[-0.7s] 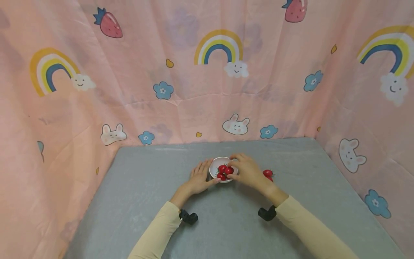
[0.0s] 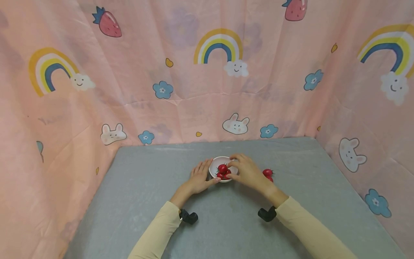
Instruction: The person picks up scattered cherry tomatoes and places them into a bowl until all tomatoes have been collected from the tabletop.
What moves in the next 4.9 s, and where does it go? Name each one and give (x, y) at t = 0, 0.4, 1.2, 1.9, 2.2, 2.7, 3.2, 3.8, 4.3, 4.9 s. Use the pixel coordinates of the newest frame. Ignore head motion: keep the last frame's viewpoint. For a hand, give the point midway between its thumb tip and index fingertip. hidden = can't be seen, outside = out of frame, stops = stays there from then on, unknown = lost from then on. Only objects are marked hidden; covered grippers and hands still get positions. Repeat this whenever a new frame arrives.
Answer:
right hand: (232, 171) (235, 168) (246, 161) (260, 166) (263, 172) (264, 176) (264, 177) (264, 177) (263, 177) (261, 172)

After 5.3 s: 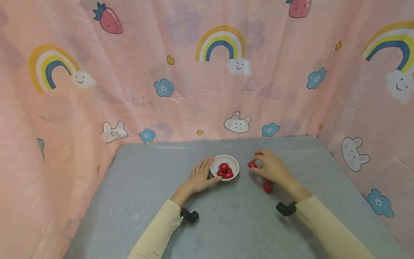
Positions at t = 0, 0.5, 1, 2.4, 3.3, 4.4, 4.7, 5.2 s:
red cherry tomato: (252, 165) (243, 161) (237, 160) (233, 167) stops
right hand: (256, 166) (247, 162) (242, 160) (240, 161) (255, 157) (273, 170) stops

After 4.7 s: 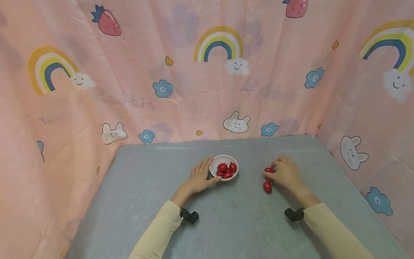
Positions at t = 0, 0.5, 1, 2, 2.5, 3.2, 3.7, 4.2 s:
red cherry tomato: (269, 171) (269, 171) (268, 170) (259, 161) (245, 158) (225, 159) (221, 159) (219, 160)
right hand: (273, 172) (273, 171) (273, 171) (263, 162) (249, 159) (229, 159) (225, 159) (223, 160)

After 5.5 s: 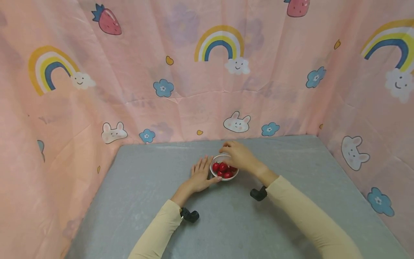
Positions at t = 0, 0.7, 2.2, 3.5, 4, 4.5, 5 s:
red cherry tomato: (267, 187) (267, 187) (268, 187) (259, 178) (244, 169) (231, 164) (225, 164)
right hand: (227, 157) (250, 159) (270, 186) (262, 178) (248, 170) (235, 164) (229, 163)

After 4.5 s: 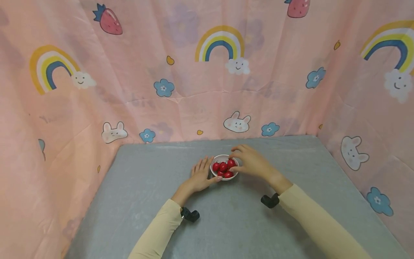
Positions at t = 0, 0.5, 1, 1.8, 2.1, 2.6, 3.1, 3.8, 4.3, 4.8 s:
red cherry tomato: (231, 163) (225, 163) (221, 166) (218, 172) stops
right hand: (235, 164) (229, 163) (225, 165) (225, 165) (229, 163) (249, 163) (267, 168) (275, 179) stops

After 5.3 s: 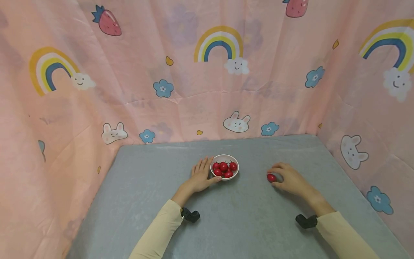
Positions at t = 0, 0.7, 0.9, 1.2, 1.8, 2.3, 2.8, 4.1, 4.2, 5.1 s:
red cherry tomato: (271, 178) (271, 176) (268, 173) (260, 165) (237, 155) (227, 154) (225, 159) stops
right hand: (275, 177) (275, 177) (272, 174) (263, 166) (241, 157) (231, 155) (230, 155) (233, 158) (234, 158) (234, 163)

